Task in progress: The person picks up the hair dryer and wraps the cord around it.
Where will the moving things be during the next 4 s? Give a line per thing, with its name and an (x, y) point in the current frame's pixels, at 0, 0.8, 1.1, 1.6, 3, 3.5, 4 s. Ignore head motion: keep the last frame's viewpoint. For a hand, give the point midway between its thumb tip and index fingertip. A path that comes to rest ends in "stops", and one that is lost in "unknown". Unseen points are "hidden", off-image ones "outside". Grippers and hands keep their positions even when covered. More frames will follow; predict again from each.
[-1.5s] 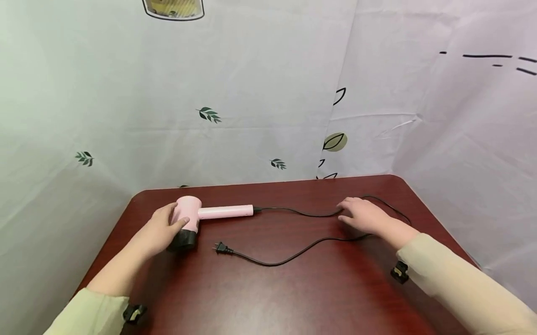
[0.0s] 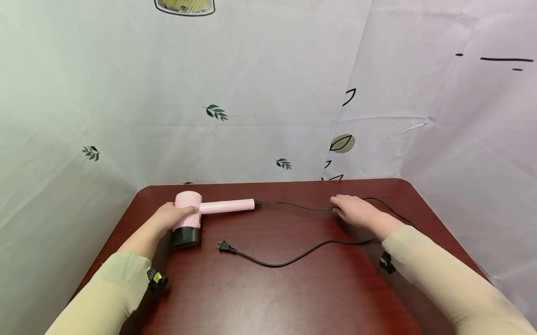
pink hair dryer with black cord: (204, 209) (210, 206) (217, 208) (234, 216) (252, 237) (251, 218) (253, 207)
left hand: (179, 210) (185, 201) (192, 200) (212, 207) (232, 223) (227, 211) (226, 206)
right hand: (332, 212) (313, 206) (298, 203) (279, 204) (255, 228) (251, 214) (257, 209)

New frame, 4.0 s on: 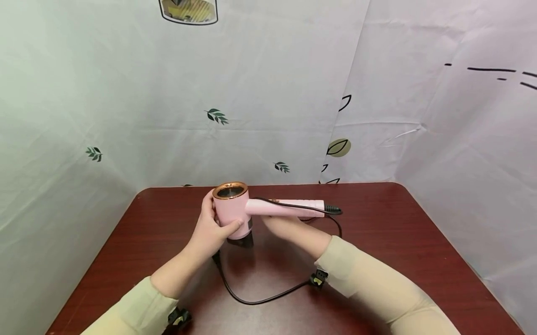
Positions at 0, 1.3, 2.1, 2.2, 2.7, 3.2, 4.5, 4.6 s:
pink hair dryer with black cord: (252, 207) (252, 205) (251, 216) (251, 218) (253, 227) (254, 236) (253, 209) (252, 206)
left hand: (226, 206) (223, 207) (231, 214) (231, 215) (233, 219) (234, 226) (227, 208) (227, 206)
right hand: (256, 210) (239, 224) (255, 226) (256, 225) (257, 227) (258, 231) unknown

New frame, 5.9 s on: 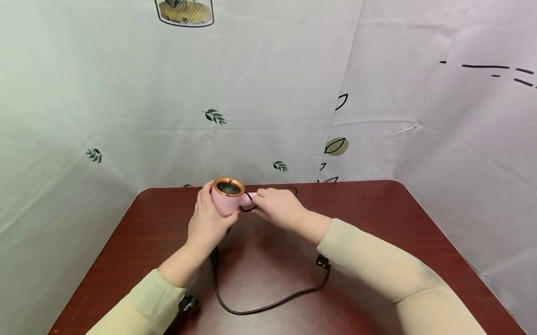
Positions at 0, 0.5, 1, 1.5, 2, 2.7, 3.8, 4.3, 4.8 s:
pink hair dryer with black cord: (244, 200) (248, 210) (252, 217) (254, 222) (253, 222) (247, 223) (250, 242) (253, 228) (250, 203)
left hand: (220, 198) (227, 206) (229, 212) (231, 216) (227, 215) (218, 217) (224, 229) (224, 218) (223, 201)
right hand: (251, 210) (255, 208) (261, 197) (264, 194) (266, 192) (270, 190) (264, 201) (256, 202) (246, 209)

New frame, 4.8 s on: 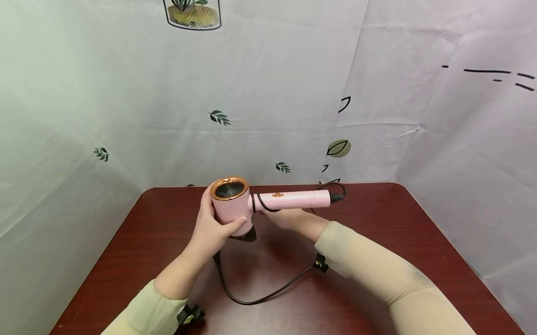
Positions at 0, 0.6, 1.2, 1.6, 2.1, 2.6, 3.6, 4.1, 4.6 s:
pink hair dryer with black cord: (253, 203) (244, 193) (236, 193) (238, 197) (243, 208) (248, 218) (250, 229) stops
left hand: (228, 200) (219, 193) (210, 193) (211, 196) (217, 204) (221, 212) (224, 221) stops
right hand: (250, 208) (256, 221) (264, 218) (266, 210) (272, 203) (276, 202) (282, 195) (283, 188) (281, 194)

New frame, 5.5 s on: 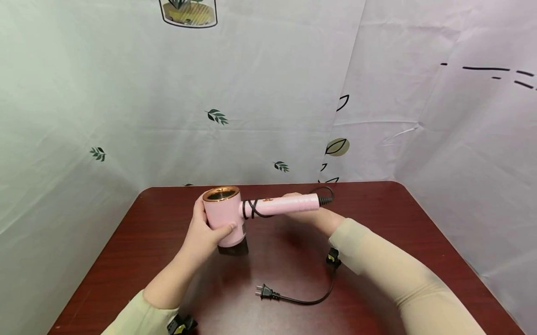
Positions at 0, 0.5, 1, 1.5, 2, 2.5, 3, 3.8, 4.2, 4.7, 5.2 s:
pink hair dryer with black cord: (245, 210) (240, 194) (234, 190) (234, 194) (238, 200) (238, 210) (244, 220) (248, 228) (248, 233) (247, 233) (245, 222)
left hand: (218, 209) (214, 197) (208, 193) (209, 195) (212, 201) (211, 209) (218, 218) (220, 227) (220, 232) (217, 232) (215, 222)
right hand: (264, 215) (269, 213) (265, 221) (267, 228) (260, 221) (261, 207) (272, 204) (275, 207) (276, 208) (278, 197) (275, 211)

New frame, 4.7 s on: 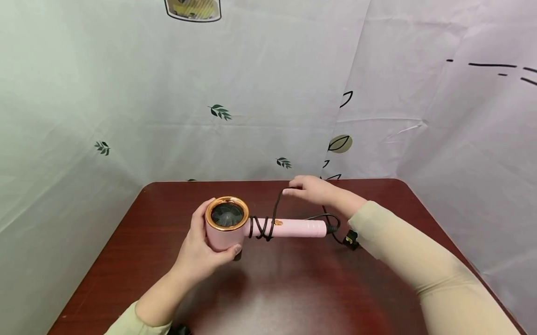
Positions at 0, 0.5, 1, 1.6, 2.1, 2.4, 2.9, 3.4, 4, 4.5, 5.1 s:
pink hair dryer with black cord: (250, 228) (247, 218) (243, 203) (235, 196) (233, 200) (234, 202) (237, 212) (240, 218) (240, 223) (242, 228) (244, 232)
left hand: (220, 227) (218, 217) (215, 203) (208, 199) (208, 202) (208, 203) (211, 210) (212, 213) (213, 218) (215, 221) (217, 224)
right hand: (281, 193) (277, 207) (272, 218) (271, 234) (267, 231) (266, 221) (269, 208) (272, 205) (280, 202) (278, 201) (292, 183)

